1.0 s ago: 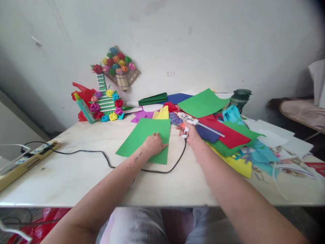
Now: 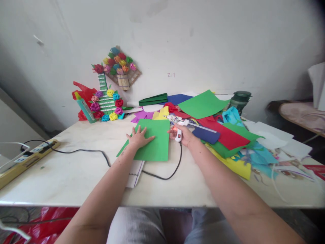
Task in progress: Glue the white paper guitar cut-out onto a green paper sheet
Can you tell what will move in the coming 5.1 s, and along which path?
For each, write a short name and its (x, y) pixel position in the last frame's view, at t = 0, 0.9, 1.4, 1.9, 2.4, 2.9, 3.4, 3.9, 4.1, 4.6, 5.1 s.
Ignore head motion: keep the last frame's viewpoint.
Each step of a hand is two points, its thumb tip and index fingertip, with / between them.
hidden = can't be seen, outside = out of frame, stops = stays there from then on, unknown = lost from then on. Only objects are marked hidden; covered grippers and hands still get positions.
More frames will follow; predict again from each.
green paper sheet: (149, 139) (150, 136) (150, 131) (148, 128) (155, 131) (154, 129) (153, 127) (154, 121) stops
white hot glue gun: (179, 122) (181, 120) (187, 118) (189, 117) (185, 120) (186, 119) (188, 119) (191, 118) (188, 118) (178, 122) (174, 126)
white paper guitar cut-out: (136, 171) (145, 172) (164, 153) (174, 143) hidden hidden hidden (164, 137) stops
left hand: (154, 138)/(147, 128) (138, 131)/(133, 131) (135, 129)/(132, 130) (138, 131)/(134, 130) (143, 132)/(140, 133) (156, 147)/(160, 133) (158, 138)/(160, 134) (152, 129)/(148, 137) (150, 128)/(146, 135) (146, 126)/(146, 128) unknown
right hand: (174, 124)/(173, 127) (176, 122)/(175, 125) (181, 118)/(180, 122) (185, 118)/(183, 122) (179, 121)/(178, 125) (181, 121)/(179, 124) (184, 120)/(181, 123) (187, 118)/(185, 121) (183, 119)/(181, 123) (174, 126)/(173, 130) (170, 130)/(171, 135)

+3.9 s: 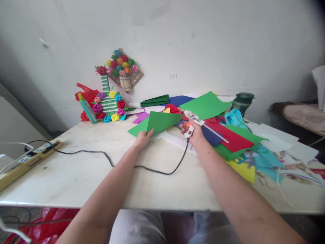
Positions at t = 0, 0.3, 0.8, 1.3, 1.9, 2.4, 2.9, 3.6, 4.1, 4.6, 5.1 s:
white hot glue gun: (193, 119) (190, 120) (180, 124) (176, 127) (171, 129) (176, 127) stops
left hand: (153, 131)/(150, 138) (152, 129)/(148, 137) (148, 128)/(148, 129) unknown
right hand: (189, 120)/(187, 123) (185, 121)/(183, 125) (176, 128)/(175, 132) (172, 131)/(173, 136) (169, 136)/(171, 139) (175, 134)/(177, 137) (175, 134)/(177, 135) (171, 133)/(174, 135) (169, 133)/(175, 136) stops

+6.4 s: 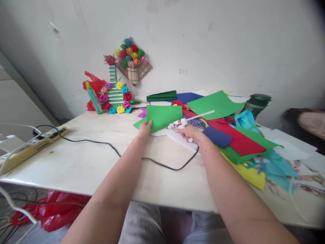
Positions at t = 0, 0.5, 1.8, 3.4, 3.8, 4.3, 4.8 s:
white hot glue gun: (179, 125) (177, 125) (180, 124) (196, 112) (196, 113) stops
left hand: (151, 120)/(148, 120) (151, 120)/(148, 120) (153, 120)/(151, 120) (162, 129)/(160, 126) (158, 122)/(158, 124) unknown
right hand: (174, 131)/(181, 134) (173, 132)/(179, 134) (177, 129)/(179, 135) (192, 114)/(187, 119) (189, 115)/(187, 119) (189, 116)/(188, 119) (188, 117)/(187, 120)

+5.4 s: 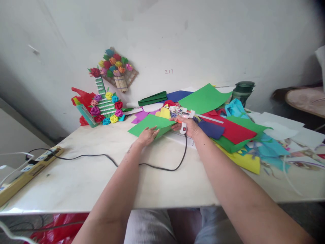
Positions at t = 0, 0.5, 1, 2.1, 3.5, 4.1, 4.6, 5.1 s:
left hand: (157, 132)/(159, 134) (160, 134)/(163, 125) (162, 135)/(166, 126) (167, 133)/(167, 126) (162, 131)/(163, 124) (160, 133)/(161, 125) (157, 133)/(159, 127) (156, 139)/(155, 131)

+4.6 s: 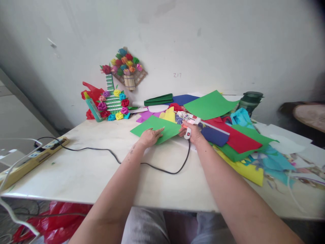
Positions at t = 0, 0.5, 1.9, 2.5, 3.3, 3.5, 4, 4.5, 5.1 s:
green paper sheet: (156, 127) (157, 126) (159, 128) (156, 124) (149, 129) (150, 129) (150, 126) (153, 129) (154, 129)
white hot glue gun: (189, 119) (194, 118) (194, 118) (203, 111) (202, 112) (199, 114) (195, 115) (193, 116) (183, 124)
white paper guitar cut-out: (178, 140) (178, 140) (180, 137) (174, 131) (180, 120) (178, 120) (155, 136) (155, 143) (155, 143)
left hand: (161, 134)/(163, 128) (160, 139)/(159, 131) (163, 143)/(164, 134) (158, 131)/(159, 129) (162, 135)/(158, 136) (157, 142)/(159, 132) (154, 133)/(150, 136) (155, 133)/(144, 135) (155, 132)/(145, 135)
right hand: (183, 122)/(182, 125) (188, 119)/(186, 122) (188, 120)/(186, 123) (199, 111)/(194, 115) (198, 114)/(194, 117) (194, 115)/(191, 119) (190, 117)/(187, 120) (188, 119)/(186, 121) (183, 130)/(181, 134)

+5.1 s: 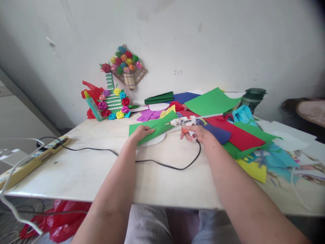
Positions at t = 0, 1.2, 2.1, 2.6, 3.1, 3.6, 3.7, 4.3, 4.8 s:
white hot glue gun: (184, 122) (172, 130) (168, 132) (167, 132) (168, 131) (169, 131) (170, 131) stops
right hand: (184, 128)/(183, 132) (170, 137)/(172, 141) (164, 137)/(169, 140) (164, 137)/(172, 141) (165, 137)/(172, 140) (166, 136)/(174, 140) (167, 136)/(175, 140) (168, 135)/(177, 140) (169, 134)/(178, 139)

